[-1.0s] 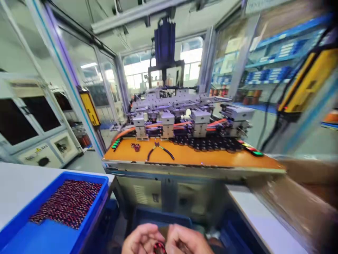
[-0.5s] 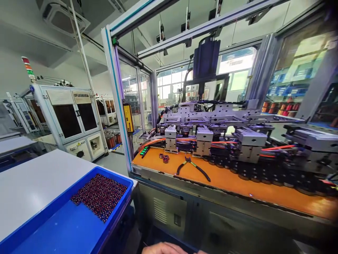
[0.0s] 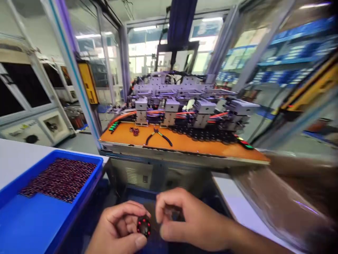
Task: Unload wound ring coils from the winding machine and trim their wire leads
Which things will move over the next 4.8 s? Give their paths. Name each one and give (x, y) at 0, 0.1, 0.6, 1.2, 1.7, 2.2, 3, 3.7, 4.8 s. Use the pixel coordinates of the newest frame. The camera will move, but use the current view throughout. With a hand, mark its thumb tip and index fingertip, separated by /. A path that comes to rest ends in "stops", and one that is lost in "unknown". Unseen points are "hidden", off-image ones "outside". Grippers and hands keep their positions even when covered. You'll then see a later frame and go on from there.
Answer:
ring coil with red windings: (144, 226) (147, 230) (153, 225) (157, 242) (161, 245) (157, 246) (156, 253) (156, 250) (157, 234)
left hand: (148, 240)/(146, 217) (149, 239)/(148, 217) (157, 237)/(154, 216) outside/(158, 231) outside/(161, 237) outside/(159, 233) outside/(158, 240) outside/(161, 243) outside/(157, 217)
right hand: (156, 242)/(165, 233) (154, 230)/(163, 228) (161, 233)/(171, 232) (160, 223)/(170, 230) (166, 235)/(175, 230) (164, 242)/(163, 247) outside (183, 248)/(175, 241) (168, 237)/(166, 241)

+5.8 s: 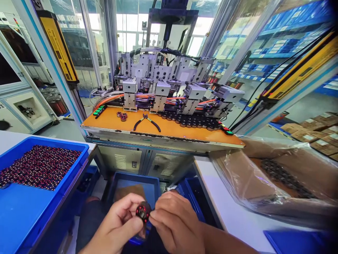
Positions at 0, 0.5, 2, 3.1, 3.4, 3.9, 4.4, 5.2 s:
ring coil with red windings: (143, 212) (142, 213) (146, 218) (138, 203) (144, 222) (140, 206) (141, 210) (138, 207)
left hand: (141, 219)/(149, 212) (141, 221)/(143, 205) (140, 214)/(150, 219) (134, 221)/(129, 209) (132, 204)/(150, 214) (139, 225)/(127, 217) (148, 234)/(145, 198) (146, 220)/(140, 212)
right hand: (153, 216)/(149, 220) (151, 208)/(149, 217) (155, 225)/(151, 224) (152, 204)/(148, 206) (151, 222)/(149, 226) (153, 204)/(154, 213) (151, 209)/(149, 214) (143, 218)/(149, 223)

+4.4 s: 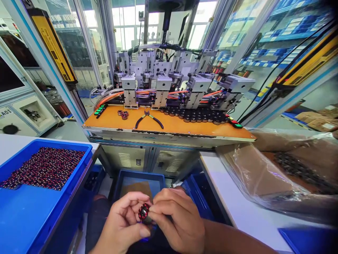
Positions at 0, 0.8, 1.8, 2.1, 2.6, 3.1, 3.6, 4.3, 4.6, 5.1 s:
ring coil with red windings: (145, 212) (141, 209) (148, 208) (144, 206) (136, 203) (132, 208) (120, 199) (103, 195) (112, 193) (123, 197)
wire cutters with black and green handles: (147, 116) (147, 116) (147, 116) (147, 116) (147, 116) (147, 116) (147, 116) (153, 131) (160, 184) (148, 224)
left hand: (152, 237)/(149, 199) (150, 222)/(144, 214) (155, 223)/(150, 201) (145, 215)/(147, 201) (136, 208)/(137, 197) (131, 216)/(137, 207) (119, 206)/(123, 199) (102, 204)/(104, 198) (111, 201)/(114, 196) (120, 207)/(126, 201)
right hand: (155, 212)/(153, 217) (146, 221)/(153, 225) (159, 216)/(152, 209) (153, 225)/(151, 211) (157, 198)/(161, 210) (141, 204)/(146, 204) (134, 134)/(138, 133) (156, 141)/(153, 129) (164, 192)/(152, 172) outside/(137, 210)

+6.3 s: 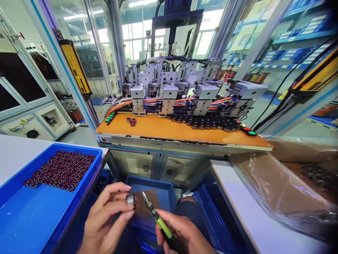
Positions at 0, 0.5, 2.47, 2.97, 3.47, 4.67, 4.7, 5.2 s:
ring coil with red windings: (131, 202) (131, 204) outside (33, 197) hidden hidden hidden hidden
ring coil with red windings: (133, 121) (133, 121) (133, 121) (133, 121) (133, 121) (123, 187) (125, 192) (134, 211)
wire cutters with black and green handles: (157, 219) (156, 228) hidden hidden hidden (157, 124) stops
left hand: (127, 210)/(131, 209) (122, 215)/(114, 219) outside/(34, 244) (38, 192)/(36, 193) (43, 184)/(33, 184) (129, 188)/(110, 168) (130, 195)/(110, 174) (139, 216)/(116, 186)
right hand: (161, 253)/(146, 221) (158, 233)/(142, 236) unknown

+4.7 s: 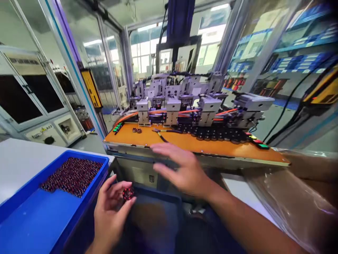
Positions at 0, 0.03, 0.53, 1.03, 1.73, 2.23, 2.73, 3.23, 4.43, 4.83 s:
ring coil with red windings: (128, 194) (130, 199) (138, 219) (139, 221) (149, 227) (151, 236) (153, 239) (160, 253) (151, 252) (150, 253)
left hand: (133, 195)/(116, 175) (133, 202)/(117, 180) (142, 224)/(121, 192) (140, 224)/(121, 192) (149, 230)/(130, 193) (151, 250)/(151, 221) (153, 251)/(155, 227) outside/(165, 239) outside/(154, 236) outside/(154, 240)
right hand: (156, 161)/(153, 150) (154, 180)/(148, 165) (162, 244)/(156, 250) outside/(151, 237) (157, 225)/(162, 230) (156, 228)/(163, 238) (166, 252)/(172, 251) (157, 244)/(157, 232) (159, 246)/outside (160, 253)/outside

